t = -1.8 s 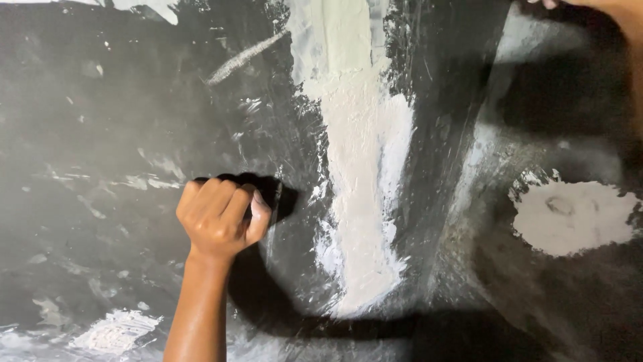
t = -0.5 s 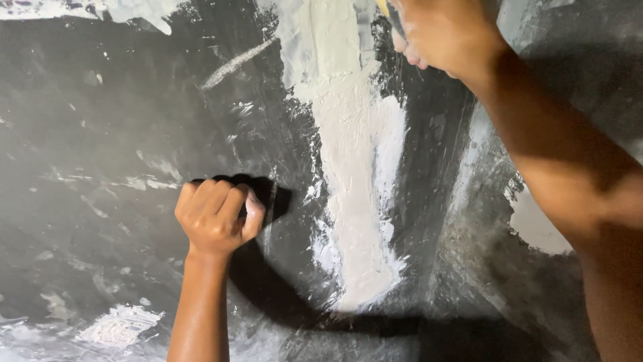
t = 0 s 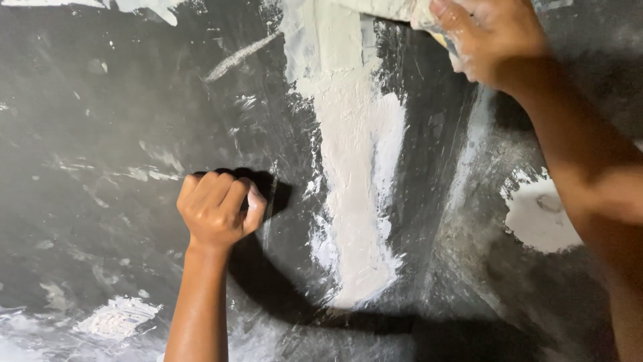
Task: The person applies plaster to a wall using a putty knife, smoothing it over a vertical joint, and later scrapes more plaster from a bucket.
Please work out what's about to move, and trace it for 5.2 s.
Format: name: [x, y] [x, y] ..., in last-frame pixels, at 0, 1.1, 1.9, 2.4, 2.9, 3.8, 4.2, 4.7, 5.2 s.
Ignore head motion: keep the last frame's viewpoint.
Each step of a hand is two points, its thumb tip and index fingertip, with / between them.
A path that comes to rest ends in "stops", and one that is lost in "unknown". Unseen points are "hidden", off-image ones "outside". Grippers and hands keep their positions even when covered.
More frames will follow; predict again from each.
plaster-covered putty knife: [412, 12] hidden hidden [462, 15] [438, 101] [507, 309] [554, 333] outside outside
left hand: [246, 180]/[242, 195] [248, 183]/[245, 195] [249, 183]/[246, 193] [248, 185]/[242, 198] [250, 184]/[247, 191] [419, 277]/[427, 269] [478, 263]/[487, 258] [586, 305]/[606, 303] outside
right hand: [436, 14]/[441, 35] outside unknown

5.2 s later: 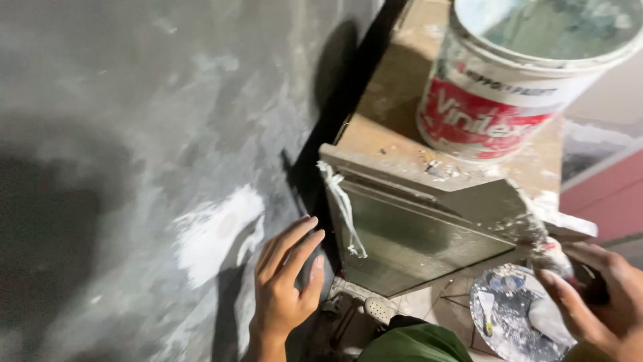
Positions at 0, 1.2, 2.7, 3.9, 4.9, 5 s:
plaster-covered putty knife: [520, 227] outside outside outside outside outside
white and red Vinilex bucket: [517, 75] [609, 84] outside [640, 141] outside outside
left hand: [319, 257]/[321, 233] [609, 0]/outside outside [621, 72]/outside outside outside
right hand: [543, 268]/[568, 249] outside outside outside outside outside

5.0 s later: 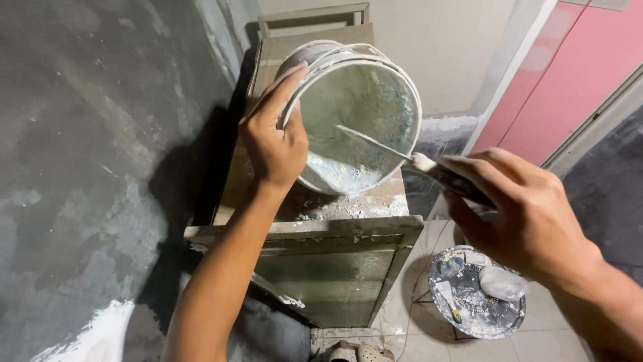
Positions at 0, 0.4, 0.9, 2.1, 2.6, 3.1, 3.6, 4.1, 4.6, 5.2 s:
plaster-covered putty knife: [412, 159] [345, 136] [323, 113] [304, 139] [323, 122] [333, 127] [314, 123] [311, 108] [364, 130] [360, 171]
white and red Vinilex bucket: [347, 121] [334, 103] [314, 102] [316, 105] [313, 105] [307, 106] [305, 100] [308, 101] [307, 104] [322, 119]
left hand: [290, 100]/[299, 66] [278, 89]/[290, 43] [272, 98]/[280, 52] [267, 102]/[276, 58] [266, 100]/[274, 55] [272, 102]/[281, 60] [260, 94]/[263, 51] [261, 96]/[265, 52] [261, 97]/[266, 54] [292, 109]/[308, 81]
right hand: [457, 202]/[450, 167] [381, 159]/[370, 140] [344, 125]/[346, 117] [326, 161]/[307, 153] [340, 148]/[324, 125] [331, 135]/[331, 121] [322, 138]/[320, 121] [322, 134]/[315, 112] [384, 158]/[396, 139] [385, 198]/[389, 177]

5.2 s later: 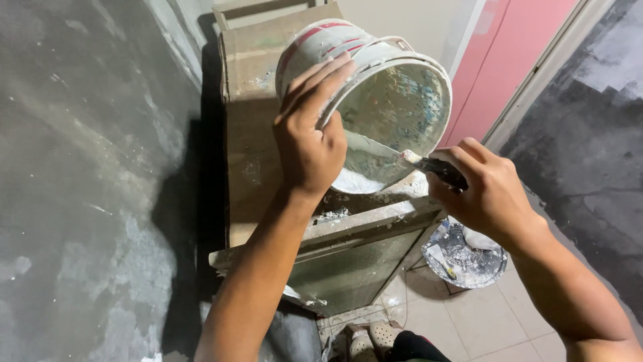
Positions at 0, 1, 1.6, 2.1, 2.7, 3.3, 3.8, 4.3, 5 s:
plaster-covered putty knife: [398, 156] hidden [326, 106] [324, 96] [347, 91] [374, 69] [340, 91] [371, 62] hidden
white and red Vinilex bucket: [364, 107] [380, 111] [351, 100] [358, 98] [359, 109] [360, 106] [360, 108] [351, 105] [351, 105]
left hand: [322, 101]/[348, 65] [312, 106]/[337, 56] [281, 107]/[292, 49] [287, 105]/[300, 48] [289, 103]/[307, 52] [295, 104]/[314, 55] [290, 107]/[311, 57] [289, 104]/[302, 53] [295, 100]/[306, 56]
right hand: [430, 179]/[432, 157] [347, 109]/[352, 97] [340, 120]/[337, 115] [336, 105]/[335, 96] [351, 110]/[368, 116] [363, 90]/[380, 97] [342, 107]/[359, 111] [376, 85]/[391, 93] [384, 89]/[386, 85]

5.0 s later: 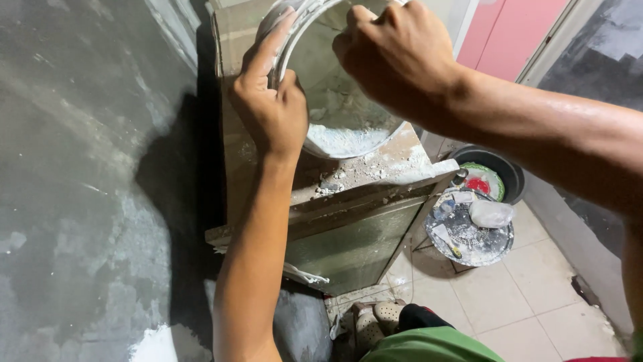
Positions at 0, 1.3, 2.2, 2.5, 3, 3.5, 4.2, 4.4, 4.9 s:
plaster-covered putty knife: hidden [344, 57] [363, 52] [358, 40] [359, 39] [353, 60] [309, 63] [315, 53] [400, 45]
white and red Vinilex bucket: [340, 70] [338, 67] [339, 68] [340, 65] [341, 67] [342, 65] [336, 63] [338, 63] [322, 51]
left hand: [281, 68]/[288, 16] [271, 73]/[275, 13] [273, 74]/[278, 15] [271, 73]/[272, 12] [272, 72]/[276, 12] [272, 75]/[276, 13] [265, 76]/[264, 9] [268, 72]/[268, 4] [256, 62]/outside
right hand: [375, 53]/[378, 49] [352, 77]/[334, 55] [373, 68]/[365, 42] [359, 69]/[344, 31] [368, 69]/[368, 65] [358, 73]/[360, 66] [312, 74]/[312, 31] [322, 68]/[321, 32] [414, 64]/[417, 47]

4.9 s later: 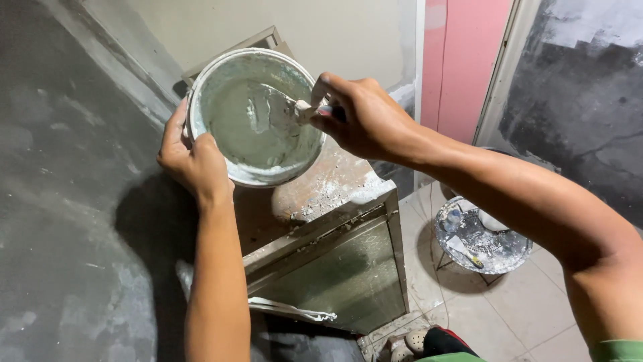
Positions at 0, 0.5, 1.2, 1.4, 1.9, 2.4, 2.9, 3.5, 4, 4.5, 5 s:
plaster-covered putty knife: [296, 107] [270, 123] [275, 106] [277, 101] [280, 89] [277, 99] [271, 79] [256, 69] [247, 212] outside outside
white and red Vinilex bucket: [257, 118] [265, 119] [270, 120] [273, 120] [268, 121] [244, 106] [246, 105] [229, 130] [229, 130] hidden hidden
left hand: [203, 139]/[189, 96] [211, 139]/[199, 95] [214, 141]/[205, 93] [219, 140]/[213, 91] [215, 141]/[205, 91] [190, 120]/[180, 85] [190, 103]/[184, 74] [167, 141]/[151, 137] outside/[165, 336] outside outside
right hand: [310, 118]/[312, 105] [284, 123]/[277, 100] [242, 110]/[247, 108] [250, 106]/[249, 100] [281, 105]/[270, 83] [328, 111]/[308, 92] [304, 93]/[311, 67] [291, 87]/[301, 76] [303, 223]/[291, 203] [320, 355]/[292, 356] outside

